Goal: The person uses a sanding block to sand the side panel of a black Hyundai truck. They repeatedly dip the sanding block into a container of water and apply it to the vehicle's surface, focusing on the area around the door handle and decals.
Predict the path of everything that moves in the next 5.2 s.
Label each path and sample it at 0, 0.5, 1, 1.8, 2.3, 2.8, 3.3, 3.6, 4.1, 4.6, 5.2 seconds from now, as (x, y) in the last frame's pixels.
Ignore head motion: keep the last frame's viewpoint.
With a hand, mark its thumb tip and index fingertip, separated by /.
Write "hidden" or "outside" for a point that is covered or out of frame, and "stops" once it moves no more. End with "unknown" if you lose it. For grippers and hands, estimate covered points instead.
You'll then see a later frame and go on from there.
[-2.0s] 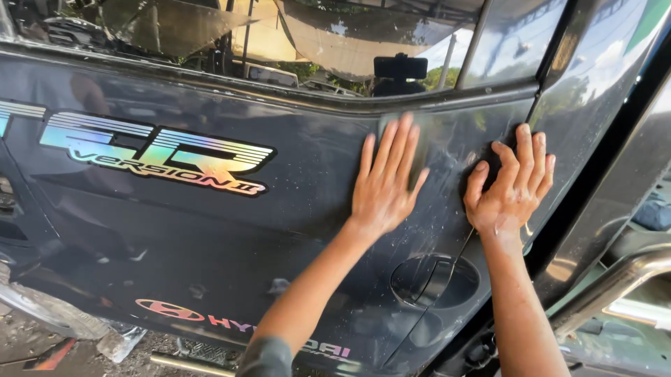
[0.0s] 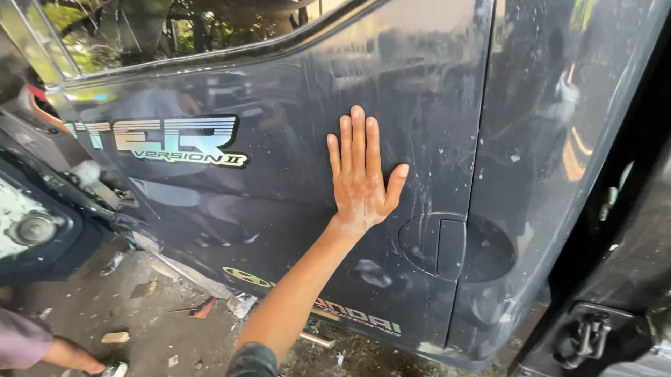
grey-green sandpaper sanding block: hidden hidden hidden (313, 97) (344, 56) (314, 137) (364, 44) (389, 59) (415, 21) (409, 116) (412, 63)
left hand: (402, 164)/(367, 119) (400, 177)/(366, 135) (356, 166)/(349, 125) (283, 112)/(275, 80) (283, 114)/(271, 81) (278, 113)/(268, 80) (277, 113)/(267, 79) stops

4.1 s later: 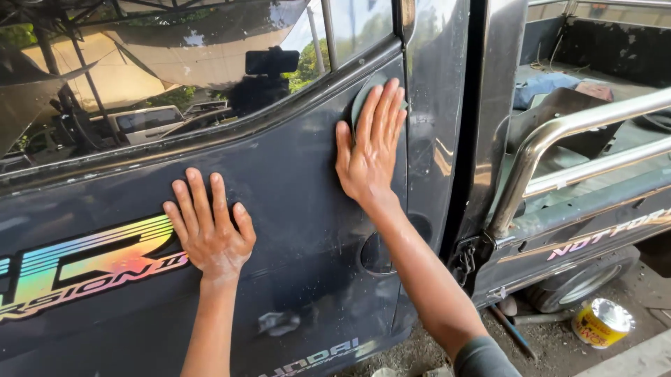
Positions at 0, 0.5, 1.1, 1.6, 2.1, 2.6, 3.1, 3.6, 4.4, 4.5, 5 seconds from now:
grey-green sandpaper sanding block: (375, 105) (382, 168) (383, 132) (374, 68) (372, 72) (358, 103) (334, 196) (315, 215) (330, 142) (336, 124) (364, 161)
left hand: (235, 203)/(213, 172) (237, 202)/(214, 172) (237, 203)/(214, 173) (234, 208)/(211, 178) (236, 209)/(214, 180) (233, 209)/(210, 181) (229, 213)/(208, 184) (233, 214)/(213, 186) (236, 212)/(214, 183) (234, 211)/(212, 183) (228, 211)/(205, 183)
right hand: (345, 143)/(383, 110) (356, 180)/(382, 145) (361, 160)/(391, 124) (353, 114)/(380, 70) (348, 111)/(379, 67) (332, 145)/(364, 99) (321, 202)/(343, 161) (308, 222)/(311, 176) (314, 186)/(332, 143) (316, 167)/(340, 124) (342, 172)/(370, 136)

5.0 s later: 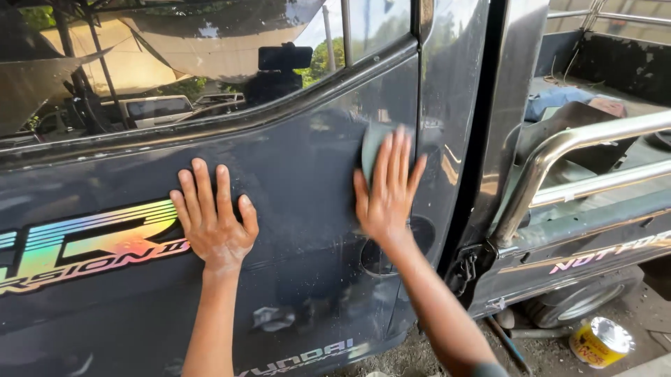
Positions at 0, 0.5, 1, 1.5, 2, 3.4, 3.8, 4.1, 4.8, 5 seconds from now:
grey-green sandpaper sanding block: (384, 154) (389, 206) (389, 210) (378, 202) (360, 134) (394, 94) (451, 243) (494, 219) (369, 294) (353, 278)
left hand: (241, 195)/(219, 164) (239, 194)/(216, 162) (236, 194)/(214, 162) (238, 196)/(218, 165) (241, 197)/(222, 166) (240, 206)/(215, 175) (372, 143)/(324, 110) (431, 162)/(416, 116) (356, 299)/(344, 265) (307, 271)/(261, 240)
right hand: (359, 163)/(392, 128) (372, 207)/(397, 172) (367, 212)/(398, 177) (357, 209)/(389, 173) (337, 175)/(363, 131) (365, 135)/(399, 89) (441, 250)/(436, 216) (501, 226)/(481, 215) (401, 277)/(396, 271) (429, 171)/(436, 159)

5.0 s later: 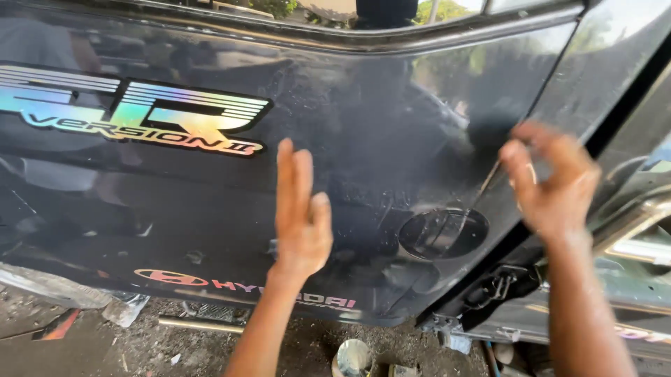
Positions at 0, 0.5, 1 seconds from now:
grey-green sandpaper sanding block: (373, 228) (348, 168) (346, 162)
left hand: (332, 197)/(300, 152) (388, 175)/(363, 147) (385, 181)/(372, 149)
right hand: (506, 148)/(522, 137) (518, 83)/(558, 38) (522, 83)/(561, 49)

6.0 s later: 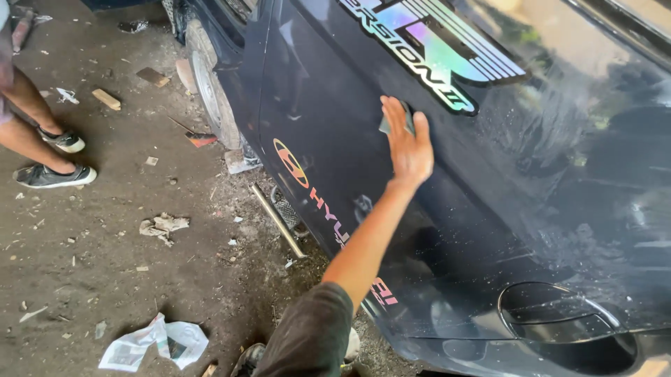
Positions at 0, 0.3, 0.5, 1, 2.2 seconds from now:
grey-green sandpaper sanding block: (395, 119) (456, 149) (477, 160) (516, 193) (517, 188)
left hand: (426, 121)/(396, 104) (498, 175)/(479, 137) (514, 173)/(482, 138) (534, 224)/(531, 182) (528, 204)/(516, 161)

